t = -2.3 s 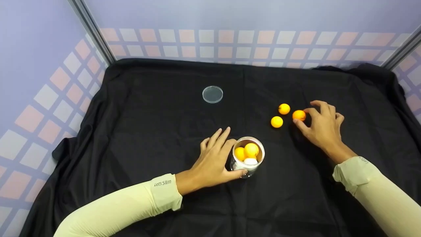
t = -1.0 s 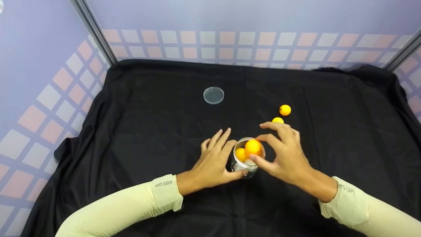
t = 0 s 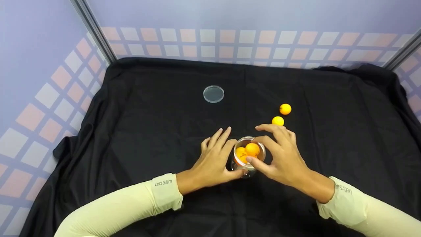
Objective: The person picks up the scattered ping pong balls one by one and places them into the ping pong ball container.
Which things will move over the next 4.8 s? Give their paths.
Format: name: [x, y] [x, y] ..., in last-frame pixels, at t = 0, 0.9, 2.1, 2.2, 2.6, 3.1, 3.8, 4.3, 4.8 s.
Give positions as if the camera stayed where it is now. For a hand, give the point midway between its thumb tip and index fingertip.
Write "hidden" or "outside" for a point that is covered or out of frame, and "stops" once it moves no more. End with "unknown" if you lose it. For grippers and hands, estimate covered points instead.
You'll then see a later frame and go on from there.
orange ping pong ball: [278, 122] [278, 122] [278, 122] [278, 122] [278, 122] [278, 121] [279, 122] [275, 124] [264, 133]
right hand: [248, 148] [260, 130] [279, 112] [280, 114] [278, 117] [276, 118] [276, 120] [272, 121] [261, 131]

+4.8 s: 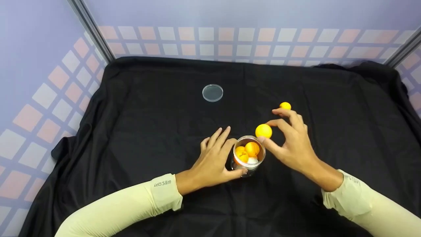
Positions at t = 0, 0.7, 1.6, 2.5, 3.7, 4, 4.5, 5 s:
orange ping pong ball: [264, 132] [252, 143] [256, 156] stops
right hand: [261, 130] [248, 141] [250, 141] [259, 129] [284, 100] [284, 102] stops

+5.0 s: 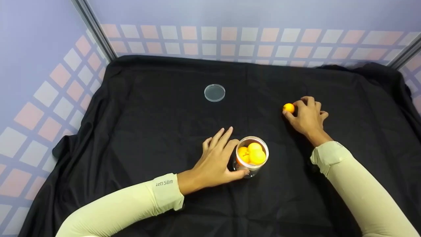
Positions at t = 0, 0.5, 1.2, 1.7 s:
orange ping pong ball: [289, 109] [282, 110] [257, 131] [250, 143]
right hand: [286, 106] [279, 108] [255, 130] [248, 139]

